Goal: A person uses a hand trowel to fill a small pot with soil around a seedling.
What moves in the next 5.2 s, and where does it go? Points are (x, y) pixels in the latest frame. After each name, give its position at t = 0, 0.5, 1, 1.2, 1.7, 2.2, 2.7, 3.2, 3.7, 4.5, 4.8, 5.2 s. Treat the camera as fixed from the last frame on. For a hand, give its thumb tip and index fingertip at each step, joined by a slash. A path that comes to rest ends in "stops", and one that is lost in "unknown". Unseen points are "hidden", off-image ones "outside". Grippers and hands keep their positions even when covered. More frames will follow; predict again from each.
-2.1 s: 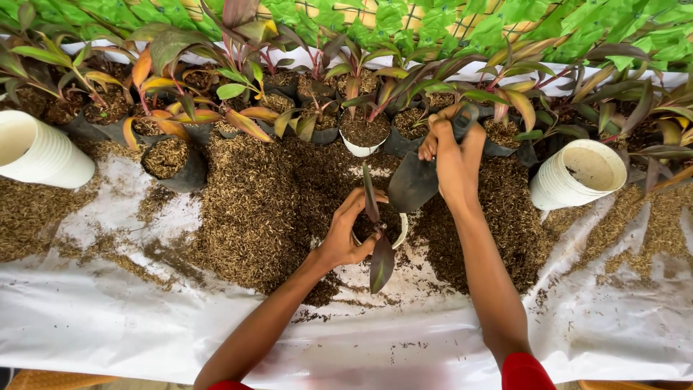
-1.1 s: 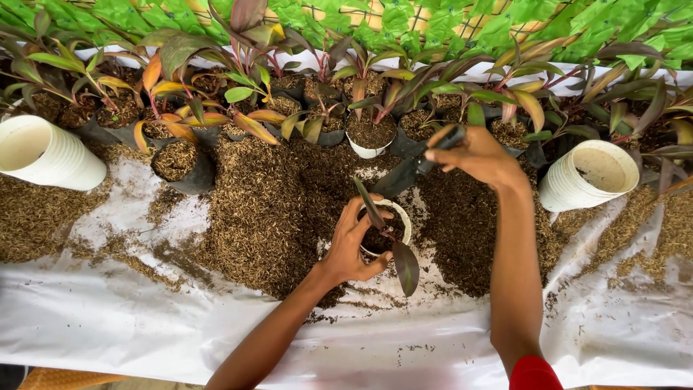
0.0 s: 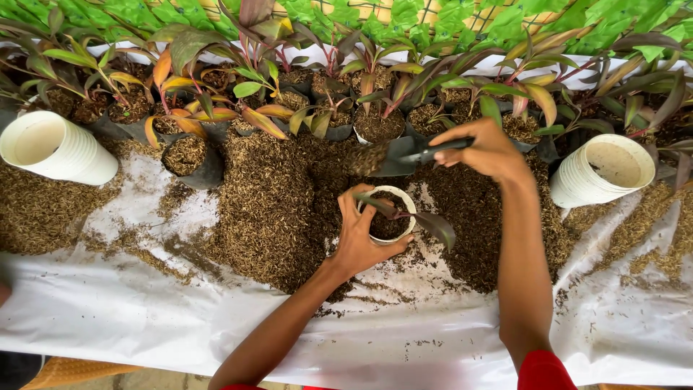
dark hand trowel: (405, 157) (467, 189) (443, 172) (430, 180) (430, 174) (424, 182) (430, 176) (429, 188) (437, 179) (426, 168) (428, 162) (419, 171)
left hand: (408, 238)/(390, 210) (389, 218)/(390, 208) (382, 216)/(385, 202) (381, 215)/(385, 205) (382, 216)/(384, 202) (382, 216)/(383, 198) (390, 216)/(389, 197) (379, 215)/(386, 209) (376, 215)/(385, 205) (377, 217)/(378, 193) stops
right hand: (441, 159)/(432, 144) (503, 195)/(493, 178) (463, 156)/(464, 145) (438, 172)/(444, 164) (443, 154)/(451, 155) (420, 179)/(427, 179) (420, 169)/(432, 159) (429, 194)/(426, 184) (446, 172)/(442, 163) (442, 162)/(436, 150) (449, 151)/(441, 138) (438, 166)/(422, 150)

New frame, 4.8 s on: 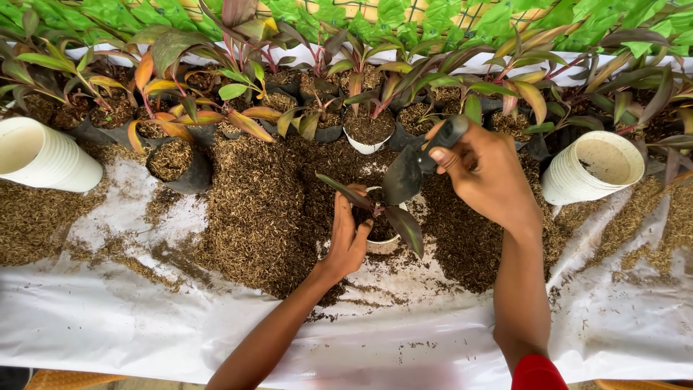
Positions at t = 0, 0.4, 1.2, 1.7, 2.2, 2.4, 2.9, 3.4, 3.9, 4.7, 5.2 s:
dark hand trowel: (417, 165) (408, 174) (401, 173) (416, 175) (409, 177) (404, 178) (419, 172) (419, 182) stops
left hand: (368, 220)/(369, 196) (368, 221)/(370, 197) (368, 222)/(371, 197) (373, 224)/(371, 197) (379, 244)/(372, 185) (379, 248)/(370, 183) (390, 246)/(371, 186) (394, 248)/(371, 193) (395, 245)/(372, 188) (394, 245)/(379, 192) (392, 240)/(372, 189)
right hand: (438, 153)/(429, 140) (427, 168)/(410, 153) (416, 160)/(402, 146) (426, 163)/(418, 150) (425, 172)/(420, 156) (415, 173)/(411, 160) (428, 165)/(428, 150) (418, 183)/(418, 167) (421, 181)/(423, 168) (415, 183)/(412, 166) (410, 186)/(409, 168)

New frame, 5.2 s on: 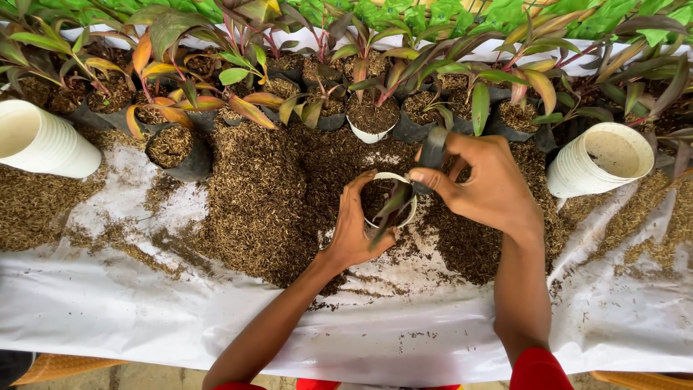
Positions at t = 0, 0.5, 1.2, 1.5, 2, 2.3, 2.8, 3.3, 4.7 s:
dark hand trowel: (423, 171) (420, 175) (463, 152) (433, 146) (384, 156) (376, 159) (425, 149) (430, 149) (435, 146)
left hand: (394, 230)/(375, 178) (395, 227)/(368, 182) (403, 223)/(368, 179) (402, 226)/(371, 181) (400, 227)/(372, 184) (401, 228)/(372, 184) (392, 222)/(355, 182) (396, 228)/(365, 180) (399, 230)/(366, 183)
right hand: (416, 175)/(415, 156) (413, 187)/(410, 172) (486, 142)/(489, 128) (453, 149)/(452, 128) (417, 175)/(412, 162) (406, 176)/(393, 158) (457, 160)/(440, 139) (464, 157)/(445, 136) (470, 155)/(453, 131)

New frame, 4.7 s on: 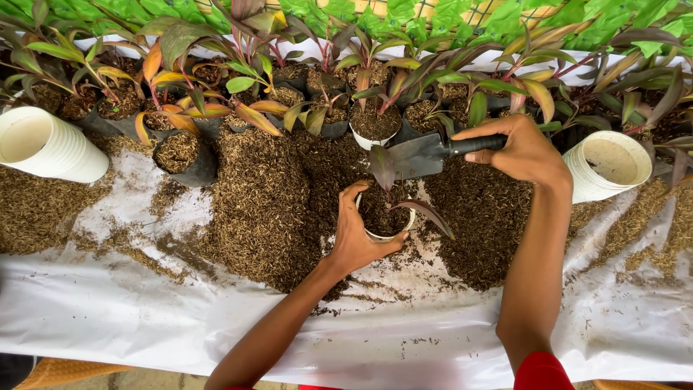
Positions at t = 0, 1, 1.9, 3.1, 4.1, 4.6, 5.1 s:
dark hand trowel: (435, 153) (413, 173) (365, 168) (466, 183) (453, 172) (439, 168) (434, 173)
left hand: (401, 235)/(368, 188) (402, 236)/(359, 177) (403, 237)/(377, 182) (405, 242)/(376, 188) (408, 241)/(369, 193) (410, 241)/(365, 189) (409, 241)/(362, 187)
right hand: (470, 161)/(453, 138) (452, 172)/(434, 158) (397, 176)/(378, 162) (503, 176)/(482, 171) (495, 162)/(482, 171) (485, 156)/(470, 165) (474, 159)/(462, 168)

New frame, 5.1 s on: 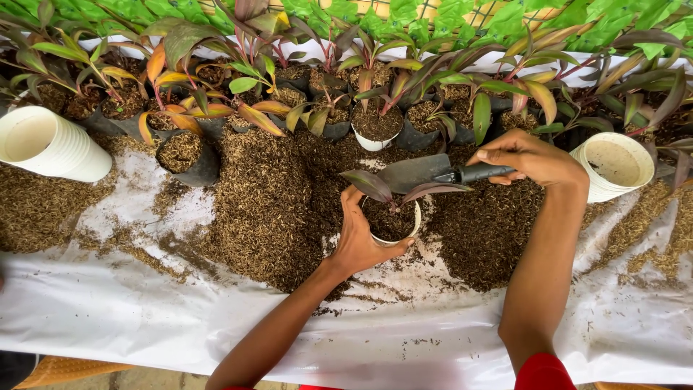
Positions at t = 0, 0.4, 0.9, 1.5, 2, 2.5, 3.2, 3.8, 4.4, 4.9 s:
dark hand trowel: (436, 173) (431, 176) (433, 169) (448, 171) (397, 166) (371, 166) (370, 168) (470, 184) (444, 216) (438, 208)
left hand: (412, 241)/(364, 187) (412, 241)/(359, 185) (412, 244)/(361, 187) (411, 241)/(379, 202) (404, 244)/(378, 192) (408, 241)/(380, 187) (401, 246)/(378, 190) (408, 242)/(367, 189) (405, 244)/(380, 192) (408, 242)/(384, 195)
right hand: (477, 160)/(464, 168) (466, 161)/(454, 170) (475, 158)/(460, 161) (476, 172)/(466, 167) (433, 180)/(420, 166) (404, 177)/(396, 170) (398, 178)/(385, 168) (516, 183)/(488, 168) (494, 199)/(469, 197) (485, 191)/(465, 191)

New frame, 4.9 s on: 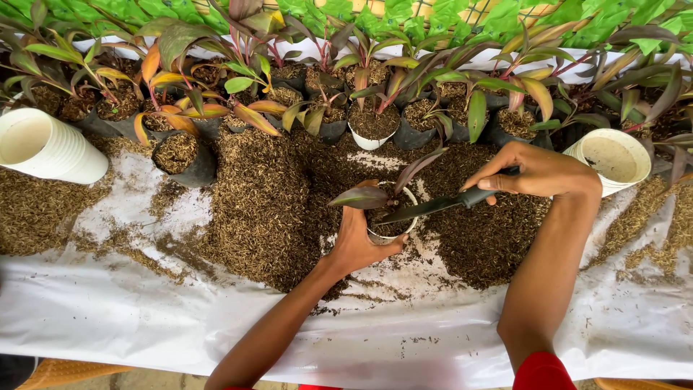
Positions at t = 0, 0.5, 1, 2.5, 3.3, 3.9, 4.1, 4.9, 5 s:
dark hand trowel: (435, 206) (435, 210) (433, 203) (447, 183) (429, 165) (368, 157) (365, 149) (431, 160) (429, 160)
right hand: (482, 188)/(462, 188) (476, 189)/(459, 193) (474, 184)/(459, 189) (492, 173)/(471, 163) (465, 166)/(450, 158) (394, 158)/(382, 143) (388, 142)/(384, 134) (433, 145)/(434, 137) (426, 143)/(429, 136)

